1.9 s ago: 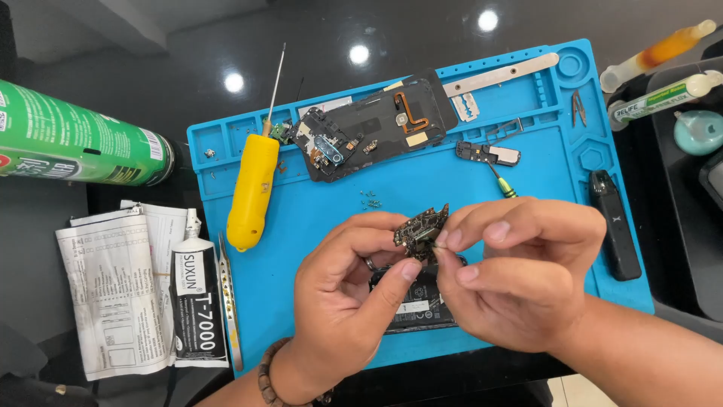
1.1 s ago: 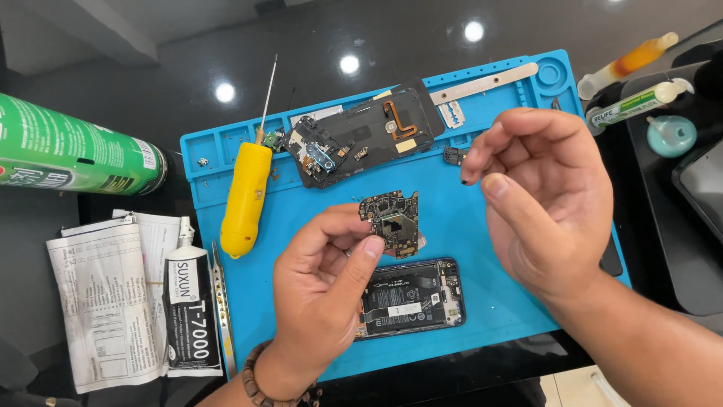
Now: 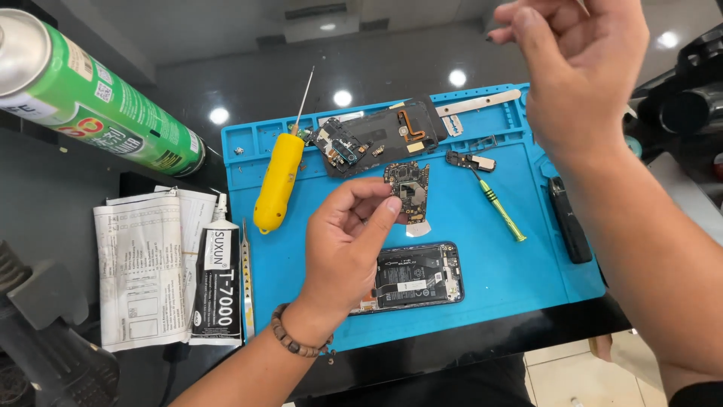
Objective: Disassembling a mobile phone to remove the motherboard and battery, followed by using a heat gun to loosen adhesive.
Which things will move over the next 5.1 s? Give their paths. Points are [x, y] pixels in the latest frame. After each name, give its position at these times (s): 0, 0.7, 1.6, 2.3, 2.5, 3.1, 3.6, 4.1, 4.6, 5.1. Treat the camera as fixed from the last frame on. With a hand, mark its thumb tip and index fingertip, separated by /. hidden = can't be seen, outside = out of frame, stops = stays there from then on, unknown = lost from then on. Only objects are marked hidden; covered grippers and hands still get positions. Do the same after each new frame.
phone motherboard: [408, 191] [402, 187] [422, 190] [427, 194] [428, 194] [425, 198] [425, 202] [424, 203] [424, 205] [425, 197]
left hand: [395, 206]/[392, 192] [389, 202]/[389, 188] [417, 212]/[414, 195] [424, 218]/[421, 200] [424, 218]/[421, 200] [415, 218]/[416, 204] [410, 215]/[414, 202] [406, 213]/[412, 200] [414, 217]/[409, 203] [417, 213]/[416, 198]
right hand: [523, 8]/outside [490, 61]/[492, 38] [437, 190]/[442, 186] [443, 189]/[445, 193] [446, 193]/[445, 199] [436, 204]/[442, 213] [433, 209]/[440, 215] [438, 209]/[443, 218] [441, 207]/[447, 221] [446, 206]/[451, 217]

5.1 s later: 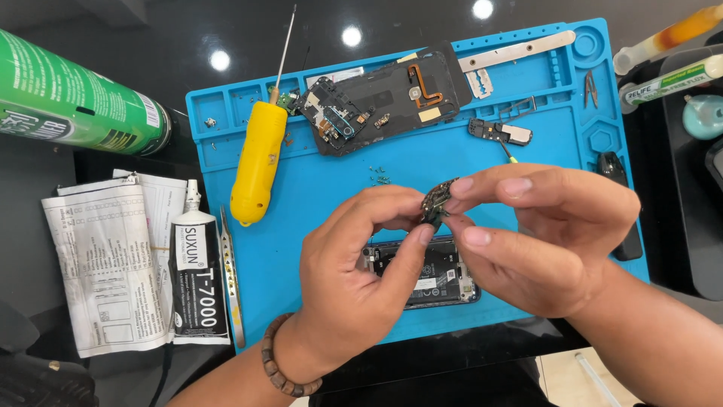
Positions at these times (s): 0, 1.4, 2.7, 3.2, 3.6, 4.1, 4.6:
phone motherboard: [437, 203] [444, 215] [432, 214] [416, 204] [413, 189] [425, 200] [409, 191]
small camera module with flex connector: hidden hidden [438, 223] [438, 230] [442, 208] [438, 208] [448, 212]
left hand: [425, 227]/[425, 207] [445, 241]/[437, 216] [419, 228]/[416, 212] [400, 215]/[397, 199] [398, 206]/[412, 196] [422, 219]/[423, 212] [403, 202]/[407, 195]
right hand: [466, 212]/[472, 236] [457, 252]/[485, 226] [462, 277]/[500, 246] [453, 235]/[477, 271] [456, 206]/[516, 198] [452, 211]/[501, 217] [471, 207]/[518, 199]

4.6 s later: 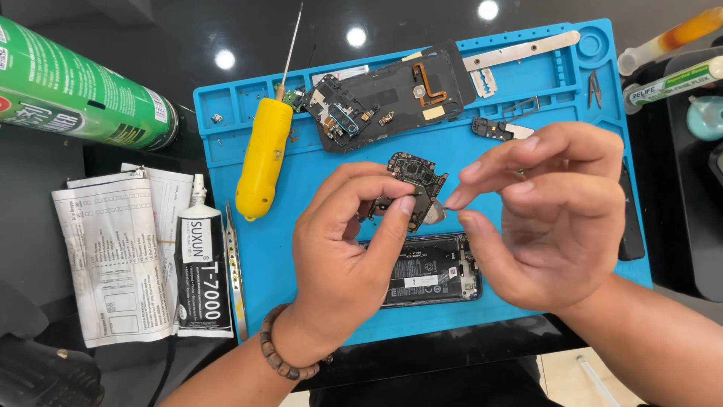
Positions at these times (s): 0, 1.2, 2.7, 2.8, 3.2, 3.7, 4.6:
phone motherboard: [411, 188] [417, 190] [374, 176] [371, 177] [360, 177] [374, 173] [381, 171]
left hand: [405, 199]/[409, 192] [410, 205]/[417, 198] [360, 191]/[377, 179] [357, 192]/[375, 183] [348, 200]/[369, 184] [358, 190]/[375, 178] [365, 185]/[382, 176]
right hand: [472, 204]/[518, 195] [427, 203]/[432, 193] unknown

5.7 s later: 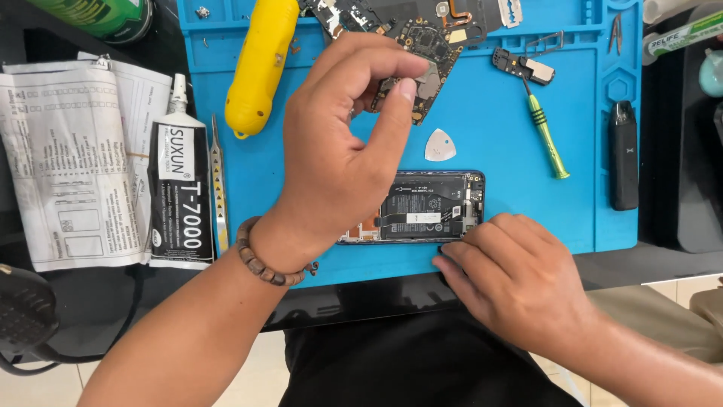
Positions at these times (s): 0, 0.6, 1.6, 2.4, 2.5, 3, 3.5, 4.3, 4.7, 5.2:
phone motherboard: [424, 70] [382, 32] [376, 21] [432, 62] [431, 60] [478, 106] [502, 108] [529, 91] [526, 103] [508, 108]
left hand: [402, 82]/[424, 75] [364, 49]/[387, 41] [365, 49]/[392, 39] [406, 81]/[411, 53] [408, 84]/[409, 48] [453, 120]/[453, 85] [468, 123]/[472, 92] [495, 133]/[488, 67] [498, 138]/[486, 71] [464, 94]/[448, 137]
right hand: [433, 259]/[453, 253] [412, 150]/[429, 148] [427, 137]/[430, 137] [288, 378]/[305, 367] [307, 381]/[313, 365] [489, 121]/[509, 57] [513, 130]/[507, 103] [517, 136]/[536, 49] [508, 147]/[521, 83] [522, 130]/[503, 140]

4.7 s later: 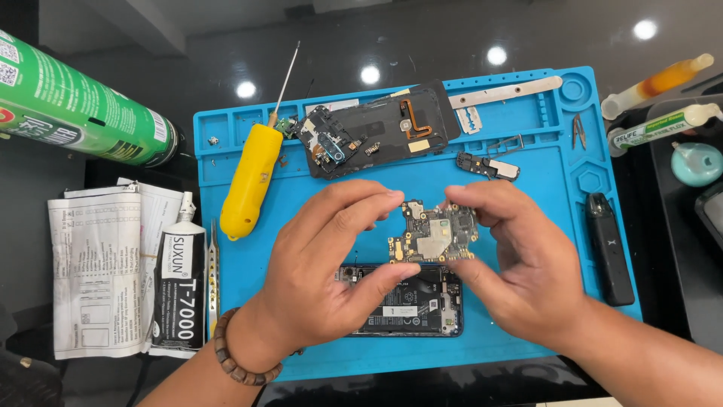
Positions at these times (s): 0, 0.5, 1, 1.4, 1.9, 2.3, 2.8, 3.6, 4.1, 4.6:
phone motherboard: [434, 233] [425, 233] [416, 232] [318, 174] [331, 172] [328, 164] [357, 171] [332, 181] [315, 188] [315, 188]
blue phone body with battery: [394, 300] [394, 300] [394, 300] [394, 300] [394, 301] [400, 285] [411, 243] [412, 194] [384, 199] [383, 205]
black flex cable with white label: [400, 311] [400, 311] [400, 311] [400, 311] [404, 316] [421, 301] [435, 273] [435, 230] [395, 243] [401, 280]
thin black antenna wire: hidden hidden hidden hidden hidden hidden [425, 194] [442, 195] [453, 195] [447, 193]
left hand: [409, 264]/[398, 205] [378, 227]/[377, 256] [386, 235]/[392, 202] [314, 182]/[312, 146] [320, 181]/[329, 151] [310, 172]/[323, 147] [342, 182]/[349, 163] [357, 213]/[368, 185] [376, 249]/[370, 205] [367, 235]/[371, 180]
right hand: [449, 256]/[454, 199] [463, 239]/[451, 246] [459, 236]/[451, 239] [401, 331]/[394, 223] [385, 342]/[376, 253] [407, 329]/[404, 239] [419, 314]/[440, 202] [514, 236]/[486, 160] [462, 259]/[436, 217] [446, 259]/[433, 233]

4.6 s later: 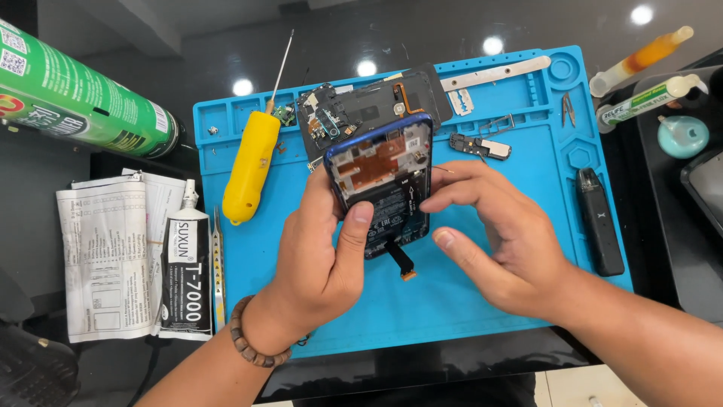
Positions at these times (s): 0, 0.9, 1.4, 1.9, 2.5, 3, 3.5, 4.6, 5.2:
blue phone body with battery: [381, 187] [359, 173] [374, 193] [370, 186] [359, 179] [318, 162] [372, 192] [340, 165] [333, 178]
black flex cable with white label: [399, 256] [388, 211] [406, 222] [399, 218] [378, 209] [336, 190] [390, 232] [392, 101] [392, 101]
thin black antenna wire: [441, 168] hidden hidden hidden [437, 186] [431, 144] hidden hidden hidden
left hand: [364, 207]/[367, 158] [369, 221]/[322, 156] [389, 241]/[355, 181] [381, 230]/[346, 165] [349, 199]/[320, 141] [317, 180]/[265, 137] [375, 218]/[311, 146] [365, 200]/[286, 123] [362, 202]/[285, 126]
right hand: [441, 231]/[428, 208] [435, 208]/[442, 202] [438, 200]/[442, 196] [437, 205]/[449, 208] [456, 194]/[466, 197] [466, 156]/[462, 159] [467, 142]/[466, 141] [414, 237]/[418, 202] [453, 189]/[451, 173]

